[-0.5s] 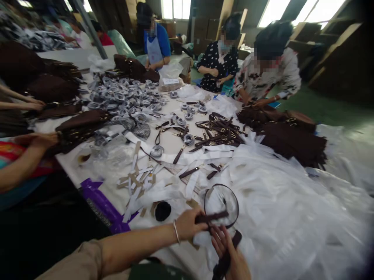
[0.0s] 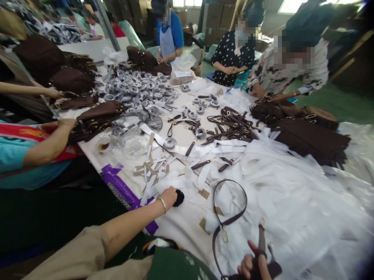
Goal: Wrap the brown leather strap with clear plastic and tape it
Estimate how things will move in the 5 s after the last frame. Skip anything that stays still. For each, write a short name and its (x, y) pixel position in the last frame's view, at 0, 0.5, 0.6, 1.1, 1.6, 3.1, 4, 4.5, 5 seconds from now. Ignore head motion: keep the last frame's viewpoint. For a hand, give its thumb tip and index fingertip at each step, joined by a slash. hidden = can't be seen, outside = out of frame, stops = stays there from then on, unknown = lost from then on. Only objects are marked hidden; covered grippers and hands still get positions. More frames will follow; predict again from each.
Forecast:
brown leather strap with metal clasps: (233, 242) (224, 261) (222, 265) (210, 224) (211, 218) outside outside outside (212, 277)
long clear plastic sleeve: hidden hidden hidden (170, 180) (197, 201) (214, 250) (213, 268) (210, 270) (197, 246)
left hand: (178, 198)/(178, 200) (156, 188)/(166, 184) (158, 190)/(163, 186) (167, 177)/(173, 176) (197, 210)/(196, 211) (199, 262)/(210, 267) (211, 272)/(215, 272) (208, 269)/(213, 269) (183, 227)/(194, 219)

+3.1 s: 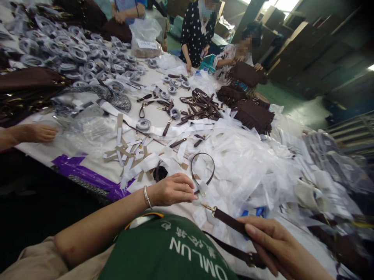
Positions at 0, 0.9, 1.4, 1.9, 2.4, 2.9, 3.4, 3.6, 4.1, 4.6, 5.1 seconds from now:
brown leather strap with metal clasps: (237, 226) (206, 223) (203, 219) (198, 211) (170, 211) (151, 215) (154, 214) (152, 214) (153, 209) (150, 203) (148, 203)
long clear plastic sleeve: (200, 190) (199, 205) (197, 208) (185, 198) (82, 213) (149, 215) (147, 214) (115, 207) (115, 204) (121, 202) (118, 202)
left hand: (190, 201)/(198, 201) (198, 207)/(200, 207) (196, 207)/(198, 207) (170, 191)/(179, 182) outside (152, 222)/(148, 220) (146, 212)/(144, 216) (150, 210)/(147, 215) (145, 206)/(142, 211) (147, 200)/(145, 206) (145, 202)/(143, 208)
right hand: (242, 225)/(228, 227) (202, 212)/(202, 218) (198, 213)/(193, 203) (201, 211)/(201, 216) (171, 211)/(174, 213) (148, 219)/(148, 220) (154, 219)/(157, 228) (151, 215)/(153, 220) (155, 213)/(156, 221) (152, 206)/(151, 209) (147, 206)/(148, 209)

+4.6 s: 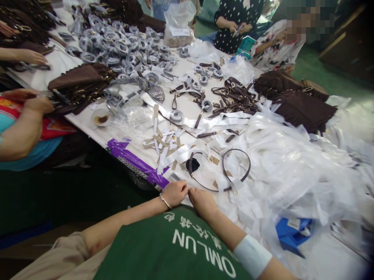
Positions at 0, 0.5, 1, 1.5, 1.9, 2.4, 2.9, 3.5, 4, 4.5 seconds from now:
brown leather strap with metal clasps: (189, 191) (187, 190) (189, 193) (192, 197) (190, 192) (180, 194) (194, 195) (199, 196) (195, 205) (196, 212)
long clear plastic sleeve: (164, 185) (162, 185) (166, 181) (164, 182) (159, 181) (148, 181) (154, 185) (157, 191) (159, 196) (155, 199)
left hand: (186, 187)/(185, 192) (185, 189)/(183, 194) (185, 193)/(183, 197) (186, 196)/(184, 200) (185, 191)/(183, 194) (176, 187)/(174, 193) (185, 194)/(183, 198) (192, 195)/(190, 200) (191, 198)/(187, 202) (192, 205)/(190, 208)
right hand: (191, 194)/(190, 196) (188, 193)/(187, 196) (188, 195)/(187, 197) (193, 201)/(194, 205) (190, 190)/(190, 198) (183, 198)/(184, 200) (195, 195)/(192, 201) (196, 195)/(194, 201) (192, 202)/(191, 204) (194, 209)/(192, 208)

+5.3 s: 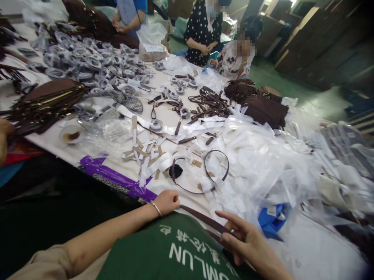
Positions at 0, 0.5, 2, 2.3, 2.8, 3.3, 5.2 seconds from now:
brown leather strap with metal clasps: (205, 219) (202, 180) (206, 169) (206, 169) (206, 169) (183, 154) (212, 193)
long clear plastic sleeve: (146, 198) (178, 197) hidden hidden hidden hidden hidden
long clear plastic sleeve: hidden (167, 157) (187, 172) (186, 181) (179, 176) (173, 170) (185, 187)
left hand: (178, 202)/(176, 205) (170, 165)/(169, 163) (184, 168)/(185, 165) (186, 180)/(187, 176) (173, 172)/(173, 174) (171, 166)/(174, 166) (190, 185)/(198, 183)
right hand: (219, 230)/(213, 212) (210, 184)/(206, 178) (183, 188)/(179, 193) (190, 177)/(191, 182) (184, 163)/(182, 170) (191, 150)/(189, 153) (222, 191)/(219, 200)

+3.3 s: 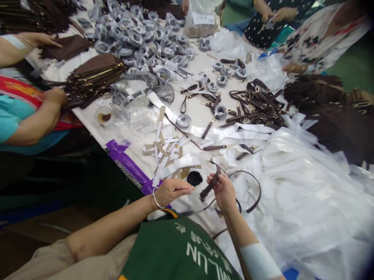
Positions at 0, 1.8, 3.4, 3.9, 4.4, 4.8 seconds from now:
brown leather strap with metal clasps: (210, 185) outside hidden hidden (220, 270) (210, 250)
long clear plastic sleeve: (193, 198) (206, 252) hidden (187, 193) (110, 239) (199, 222)
left hand: (192, 193)/(194, 192) (214, 258)/(226, 252) (215, 244)/(227, 227) (112, 168)/(116, 162) unknown
right hand: (221, 174)/(216, 175) outside unknown

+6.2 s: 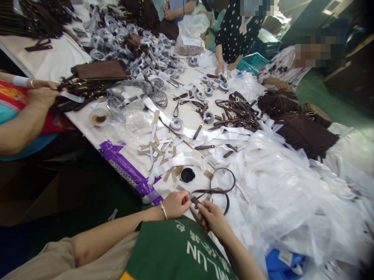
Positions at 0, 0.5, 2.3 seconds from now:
long clear plastic sleeve: (185, 192) (164, 174) (147, 180)
right hand: (198, 207)/(198, 215) (193, 197)/(191, 204) (189, 208)/(189, 215)

